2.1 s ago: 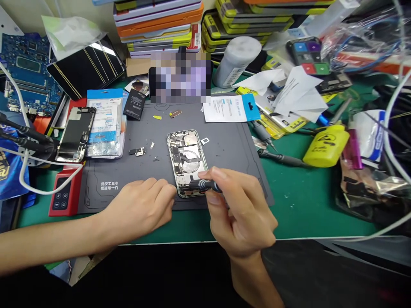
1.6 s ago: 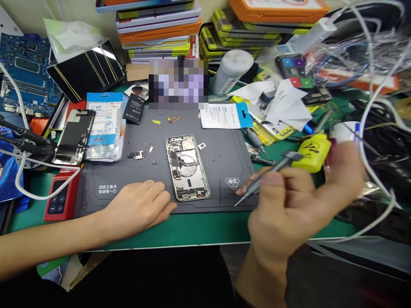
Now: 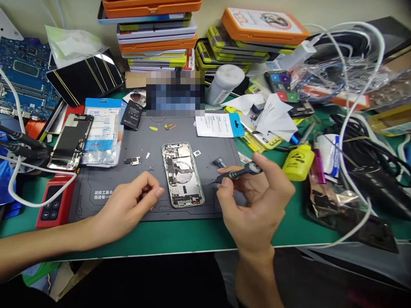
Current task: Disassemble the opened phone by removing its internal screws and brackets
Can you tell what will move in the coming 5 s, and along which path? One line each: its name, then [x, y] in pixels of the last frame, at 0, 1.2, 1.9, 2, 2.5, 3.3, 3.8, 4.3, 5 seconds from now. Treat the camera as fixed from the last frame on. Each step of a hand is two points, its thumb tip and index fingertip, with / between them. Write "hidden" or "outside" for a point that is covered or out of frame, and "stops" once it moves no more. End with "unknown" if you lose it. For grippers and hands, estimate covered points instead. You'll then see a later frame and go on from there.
gray precision screwdriver: [238, 174] hidden [220, 206] [220, 203] [219, 201] [217, 195] [213, 195] stops
left hand: [159, 189]/[153, 199] [166, 195]/[171, 200] [170, 201]/[175, 203] [170, 203]/[175, 203] [171, 203]/[175, 203] [168, 202]/[177, 201] [168, 203]/[177, 203] [168, 204]/[178, 205] [169, 205]/[181, 205]

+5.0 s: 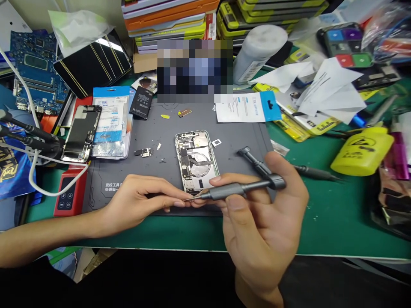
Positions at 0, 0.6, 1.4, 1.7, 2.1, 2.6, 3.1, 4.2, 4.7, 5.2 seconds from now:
gray precision screwdriver: [238, 189] [238, 191] [241, 190] [238, 189] [239, 189] [236, 189] [237, 188] hidden [213, 179] [203, 181]
left hand: [182, 200]/[195, 200] [182, 201]/[194, 201] [185, 203]/[199, 200] [184, 204]/[197, 202] [184, 204]/[197, 201] [186, 204]/[197, 202] [185, 205]/[196, 202] [190, 218]/[191, 220] stops

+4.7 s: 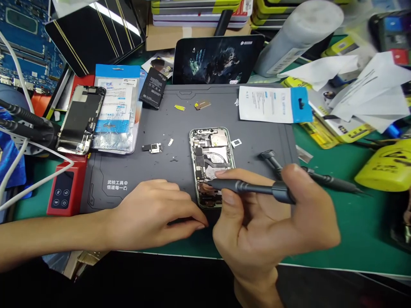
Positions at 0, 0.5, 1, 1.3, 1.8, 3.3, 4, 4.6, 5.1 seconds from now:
gray precision screwdriver: [247, 187] [231, 188] [222, 191] [226, 191] [228, 188] [311, 187] [309, 189] [308, 190] [313, 190]
left hand: [202, 226]/[203, 228] [200, 224]/[202, 226] [199, 223]/[200, 225] [199, 220]/[197, 220] [195, 214]/[190, 209] [188, 213]/[206, 203] [156, 158]/[161, 158] [158, 154]/[166, 156] [173, 164]/[167, 161]
right hand: [219, 190]/[301, 167] [213, 193]/[269, 177] [223, 194]/[253, 183] [229, 192]/[259, 179] [230, 191]/[249, 174] [268, 192]/[391, 169] [257, 193]/[379, 169] [258, 193]/[389, 171] [261, 191]/[400, 167]

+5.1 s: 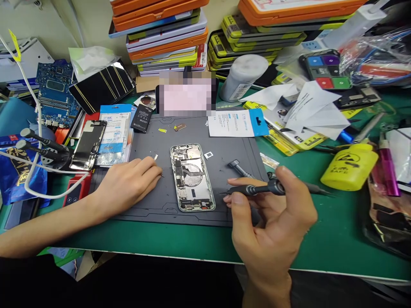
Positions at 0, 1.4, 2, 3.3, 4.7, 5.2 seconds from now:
gray precision screwdriver: [252, 190] [255, 191] [271, 204] [182, 195] [220, 196] [222, 197]
left hand: [158, 175]/[156, 173] [180, 200]/[177, 198] [181, 214]/[164, 218] [179, 213]/[168, 212] [178, 210]/[187, 208] [177, 209]/[189, 208]
right hand: [227, 195]/[279, 170] [228, 198]/[281, 172] [232, 202]/[267, 190] [180, 198]/[169, 196] [204, 198]/[237, 170] [206, 198]/[241, 173]

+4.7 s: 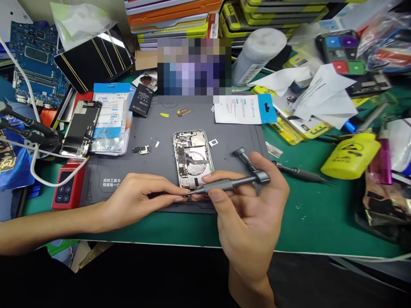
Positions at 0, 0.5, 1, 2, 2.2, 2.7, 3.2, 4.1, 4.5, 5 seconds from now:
gray precision screwdriver: [229, 184] [231, 185] [228, 182] [229, 182] [228, 184] [227, 183] [227, 185] [299, 206] [247, 195] [227, 190]
left hand: [180, 199]/[190, 197] [180, 198]/[193, 197] [180, 199]/[194, 196] [180, 197]/[191, 197] [180, 197]/[192, 197] [182, 200]/[194, 198] [180, 202]/[194, 199] [177, 205]/[190, 199] [170, 193]/[185, 188] [169, 193]/[185, 187]
right hand: [211, 186]/[249, 156] [213, 186]/[253, 159] [218, 184]/[246, 157] [218, 187]/[248, 155] [216, 187]/[248, 155] [215, 188]/[246, 155] [214, 188]/[246, 153] [255, 200]/[378, 186] [218, 194]/[293, 189] [207, 191]/[254, 176]

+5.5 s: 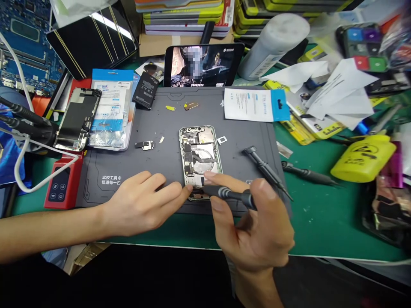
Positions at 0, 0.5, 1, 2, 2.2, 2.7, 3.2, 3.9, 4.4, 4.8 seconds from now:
gray precision screwdriver: [226, 193] [228, 195] [228, 192] [230, 192] [230, 192] [232, 191] [234, 191] [255, 196] [273, 207] [269, 210]
left hand: [176, 195]/[191, 186] [173, 194]/[191, 187] [175, 195]/[190, 187] [179, 195]/[191, 187] [178, 195]/[192, 187] [178, 195]/[192, 186] [177, 194]/[191, 186] [183, 189]/[179, 204] [191, 214]/[195, 215] [188, 206]/[205, 200]
right hand: [205, 197]/[258, 191] [223, 198]/[261, 190] [227, 197]/[261, 185] unknown

